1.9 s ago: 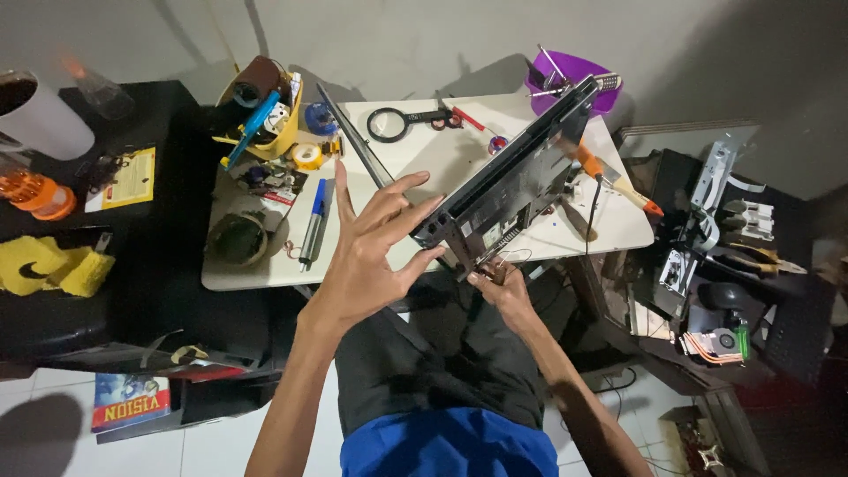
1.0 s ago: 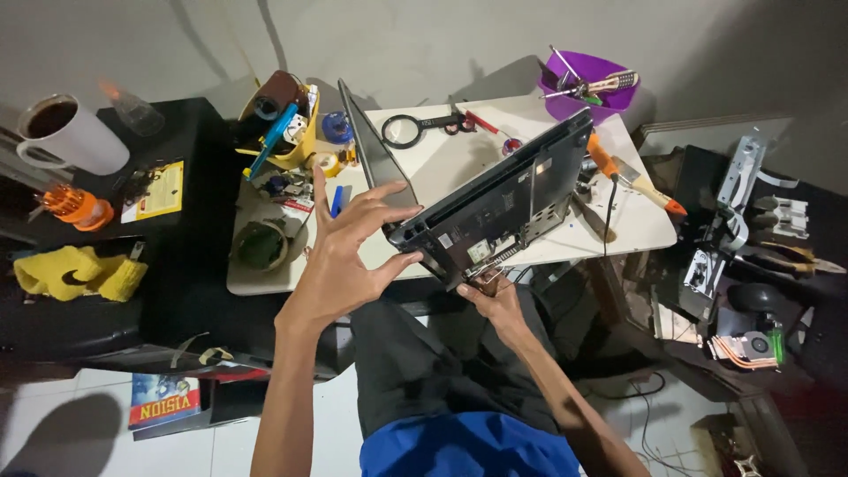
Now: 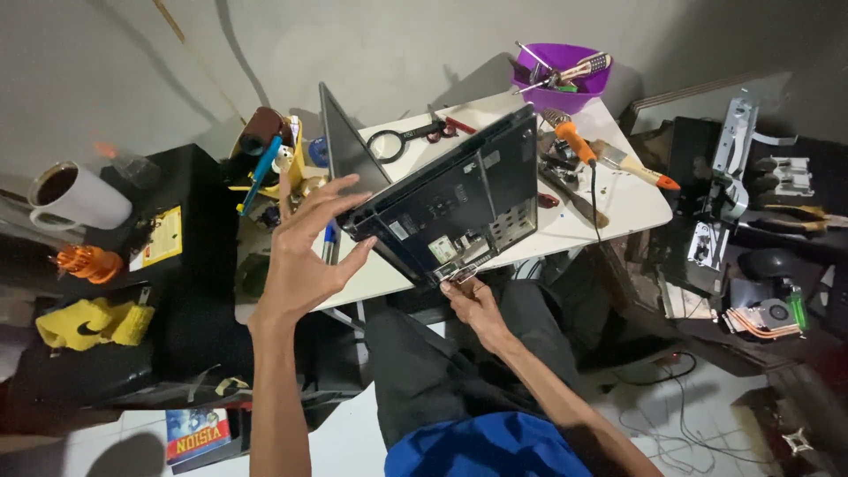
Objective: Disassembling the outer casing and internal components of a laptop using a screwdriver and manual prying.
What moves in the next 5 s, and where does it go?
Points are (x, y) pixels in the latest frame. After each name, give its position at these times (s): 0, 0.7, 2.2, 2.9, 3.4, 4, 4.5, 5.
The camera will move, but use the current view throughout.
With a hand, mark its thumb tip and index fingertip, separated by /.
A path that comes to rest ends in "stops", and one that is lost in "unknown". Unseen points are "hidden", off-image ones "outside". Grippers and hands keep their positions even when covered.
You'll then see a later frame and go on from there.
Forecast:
black laptop: (448, 199) (440, 171) (474, 342) (470, 334) (465, 325) (461, 316) stops
left hand: (374, 239)/(372, 192) (352, 257)/(316, 222) (447, 408)/(416, 397) (436, 390)/(418, 378) (436, 388)/(419, 385) (432, 383)/(418, 382) stops
right hand: (439, 285)/(450, 296) (498, 266)/(504, 262) (562, 367)/(578, 362) (544, 353)/(555, 347) (545, 355)/(554, 344) (542, 352)/(551, 343) (542, 350)/(550, 339) (539, 350)/(548, 334)

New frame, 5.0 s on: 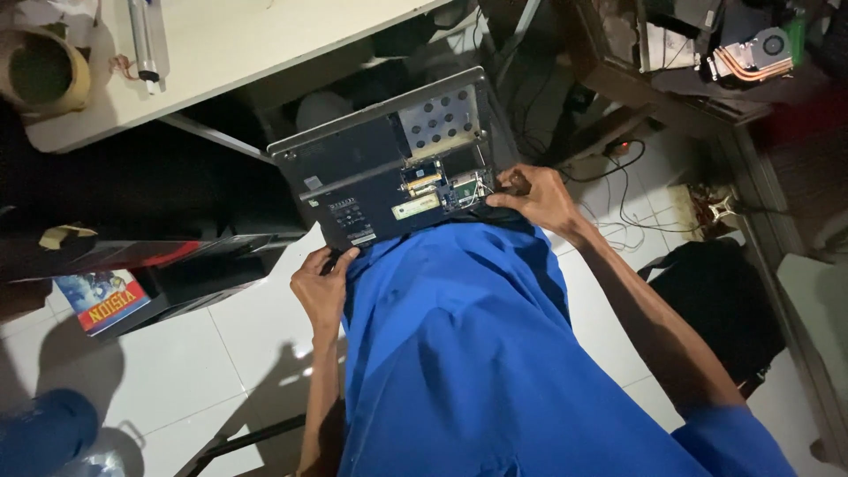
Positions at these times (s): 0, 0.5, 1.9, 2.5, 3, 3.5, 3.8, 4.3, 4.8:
left hand: (356, 251)/(338, 250) (355, 248)/(337, 246) (356, 243)/(334, 236) stops
right hand: (490, 205)/(502, 184) (491, 203)/(503, 186) (486, 202)/(500, 194) (484, 196)/(499, 181) (481, 199)/(496, 184) (476, 197)/(492, 182) (479, 200)/(495, 186) (475, 197)/(493, 184) (473, 192)/(490, 180)

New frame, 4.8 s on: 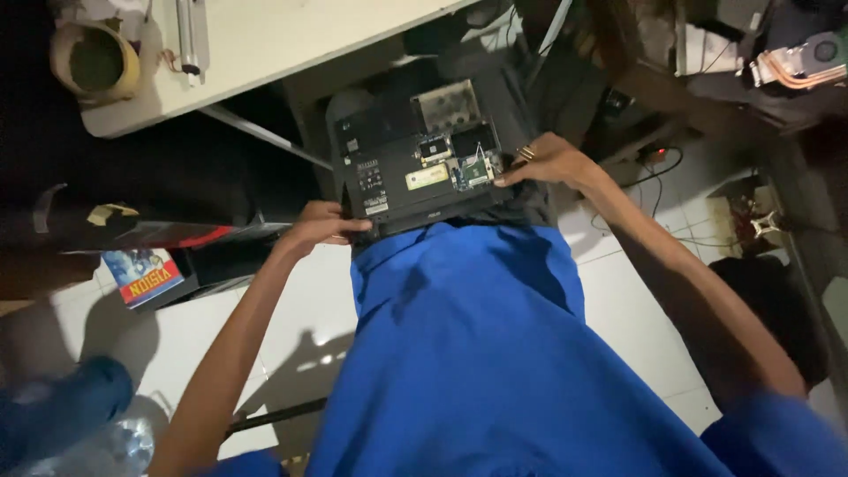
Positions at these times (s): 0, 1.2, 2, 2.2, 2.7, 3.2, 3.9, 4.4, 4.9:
black laptop: (417, 152) (425, 150) (448, 139) (464, 136) (459, 121) (523, 159) (536, 193) (537, 203) (538, 224)
left hand: (371, 227)/(351, 215) (372, 192)/(357, 186) (480, 184)/(424, 182) (500, 186)/(442, 184) (444, 186)/(406, 162) (492, 210)/(481, 169) (469, 241)/(462, 193) (463, 228)/(464, 197) (466, 270)/(460, 239)
right hand: (495, 181)/(513, 172) (501, 103)/(521, 115) (489, 110)/(504, 130) (498, 113)/(502, 128) (514, 137)/(518, 138) (617, 146)/(648, 115) (580, 210)/(586, 152) (536, 224)/(544, 174) (557, 255)/(560, 206)

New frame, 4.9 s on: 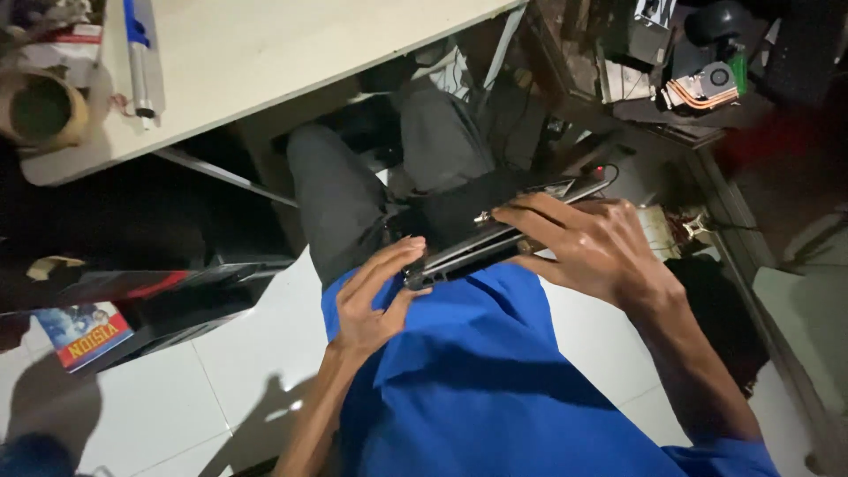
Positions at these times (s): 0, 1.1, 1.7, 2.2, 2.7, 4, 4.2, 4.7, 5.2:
black laptop: (488, 232) (474, 252) (474, 255) (439, 260) (454, 235) (497, 213) (494, 217) (496, 211) (476, 210)
small metal hinge piece: (482, 217) (486, 257) hidden hidden hidden (152, 75) stops
left hand: (427, 280)/(419, 251) (430, 318)/(433, 291) (409, 311)/(407, 277) (383, 297)/(377, 264) (393, 268)/(379, 235) (450, 235)/(440, 207) (463, 245)/(449, 212) (462, 238)/(464, 219) (453, 234)/(460, 225)
right hand: (508, 260)/(506, 216) (499, 264)/(496, 255) (478, 252)/(489, 251) (229, 105)/(247, 87) (257, 154)/(284, 133) (460, 235)/(453, 202) (466, 244)/(462, 207) (494, 255)/(485, 211) (495, 247)/(487, 217)

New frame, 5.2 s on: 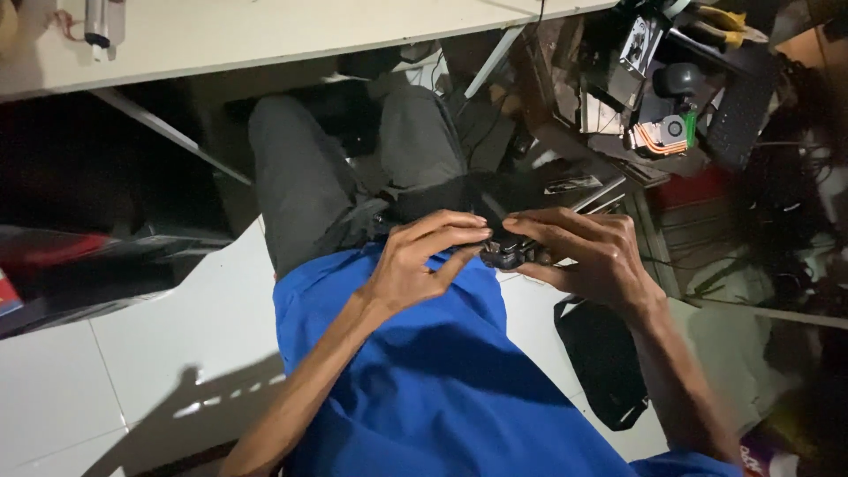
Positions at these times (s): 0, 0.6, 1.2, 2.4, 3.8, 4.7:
black laptop: (504, 219) (490, 193) (493, 200) (485, 184) (334, 39) (336, 16)
left hand: (475, 240)/(490, 234) (418, 214)/(426, 201) (440, 254)/(437, 191) (406, 210)/(402, 181) outside outside
right hand: (516, 260)/(512, 227) (511, 195)/(542, 165) (534, 188)/(554, 127) (545, 170)/(548, 134) (460, 45)/(458, 65) (461, 31)/(472, 76)

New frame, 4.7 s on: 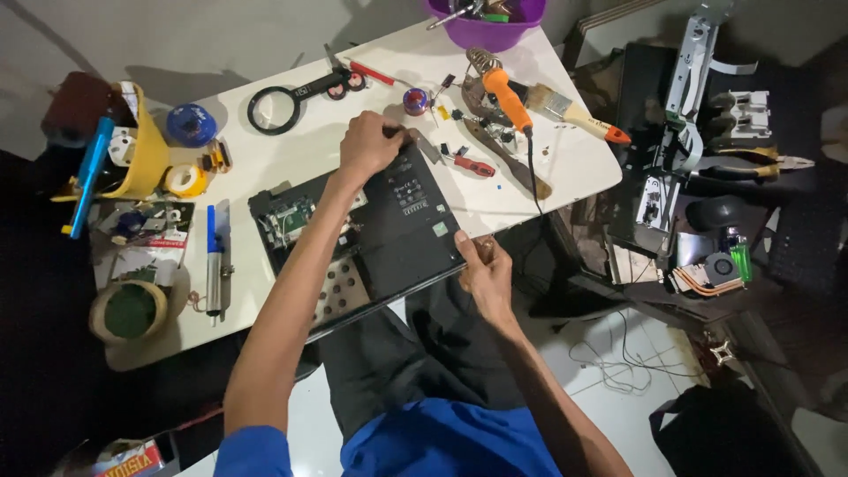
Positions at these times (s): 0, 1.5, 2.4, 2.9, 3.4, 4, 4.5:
right hand: (458, 232)/(472, 265) (520, 290)/(521, 285) (541, 178)/(546, 182) (452, 248)/(461, 276) (436, 254)/(442, 280) (428, 254)/(434, 280) (389, 315)/(389, 301)

